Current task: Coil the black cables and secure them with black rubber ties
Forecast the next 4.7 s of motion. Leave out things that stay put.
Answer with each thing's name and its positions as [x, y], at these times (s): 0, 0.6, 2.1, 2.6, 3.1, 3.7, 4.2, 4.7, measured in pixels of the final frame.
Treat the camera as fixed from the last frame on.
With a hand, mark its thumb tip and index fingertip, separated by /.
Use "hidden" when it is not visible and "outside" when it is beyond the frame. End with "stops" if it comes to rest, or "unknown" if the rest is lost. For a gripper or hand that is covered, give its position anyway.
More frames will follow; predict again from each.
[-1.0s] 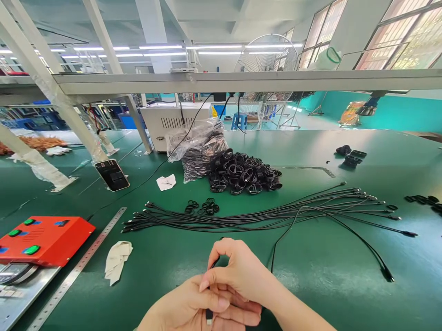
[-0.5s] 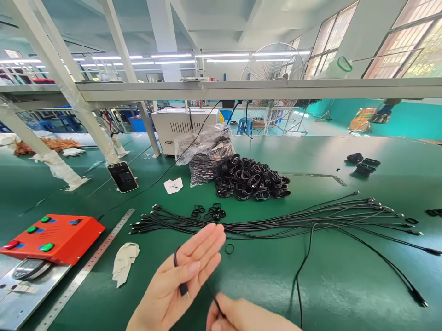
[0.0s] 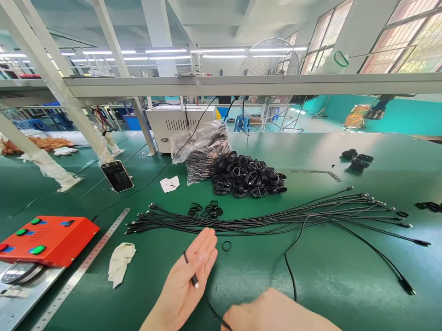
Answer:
black USB cable: [220, 317] [185, 271] [187, 280] [190, 280] [198, 293] [262, 249] [260, 251] hidden
left hand: [202, 252]/[208, 232] [206, 271]/[220, 248] [186, 249]/[198, 227] [212, 289]/[215, 243] [219, 299]/[221, 250] [172, 272]/[178, 272] [130, 266]/[126, 270] unknown

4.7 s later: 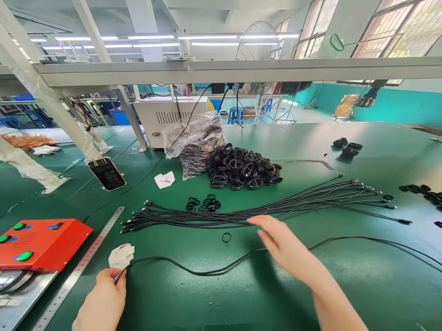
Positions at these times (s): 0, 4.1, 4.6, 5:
white wiping cloth: [121, 258] [224, 277] [104, 285] [104, 285]
right hand: [264, 231]/[248, 223] [231, 258]/[216, 254] [222, 245]/[213, 224] [243, 229]/[227, 220]

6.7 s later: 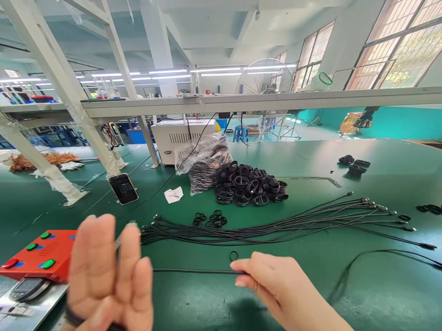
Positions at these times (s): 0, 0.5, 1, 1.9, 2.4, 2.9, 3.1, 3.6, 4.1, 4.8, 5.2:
black USB cable: [224, 272] [240, 318] outside [233, 282] [230, 290] [230, 303] [212, 283] [215, 297] [215, 316] [183, 265] [195, 284]
left hand: [126, 287]/[108, 225] [202, 255]/[205, 222] [212, 255]/[209, 222] [244, 314]/[267, 319] [244, 320]/[265, 316] [249, 301]/[270, 329] [219, 275]/[244, 288] [202, 251]/[203, 227] [215, 262]/[253, 277] [155, 244]/[167, 225] [192, 247]/[193, 230]
right hand: [241, 273]/[235, 274] outside unknown

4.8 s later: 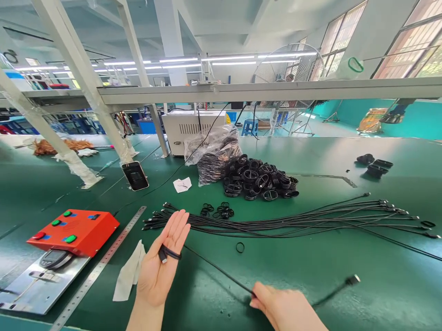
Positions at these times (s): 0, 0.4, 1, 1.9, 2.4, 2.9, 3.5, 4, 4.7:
black USB cable: [190, 250] [202, 268] [200, 270] [194, 263] [203, 273] [203, 264] [204, 245] [251, 241] [242, 212]
left hand: [164, 228]/[175, 212] [199, 234]/[201, 218] [194, 248]/[211, 236] [192, 237]/[190, 221] [196, 257]/[203, 260] [218, 255]/[219, 235] [216, 235]/[227, 237] [226, 235]/[237, 228] [247, 229]/[253, 226]
right hand: [258, 291]/[261, 304] [265, 290]/[270, 303] [238, 275]/[246, 276] unknown

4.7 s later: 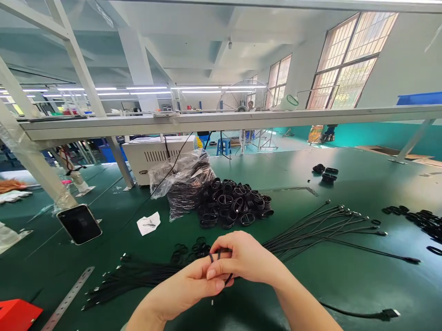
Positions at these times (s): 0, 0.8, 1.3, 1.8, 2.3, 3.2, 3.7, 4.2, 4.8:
black USB cable: [219, 257] [206, 260] [215, 260] [228, 270] [211, 261] [196, 262] [202, 265] [187, 267] [200, 260]
left hand: [226, 282]/[233, 275] [212, 271]/[232, 244] [228, 287]/[242, 279] [231, 290]/[249, 272] [228, 271]/[246, 260] [191, 226]/[200, 213] [207, 233]/[218, 226] [190, 228]/[207, 219] [209, 241]/[210, 216]
right hand: [208, 272]/[213, 263] [236, 222]/[228, 211] [204, 268]/[208, 266] [228, 265]/[237, 265] [214, 234]/[220, 244] [214, 281]/[218, 288] [219, 273]/[218, 284] [208, 253]/[203, 257] [230, 288]/[218, 282]

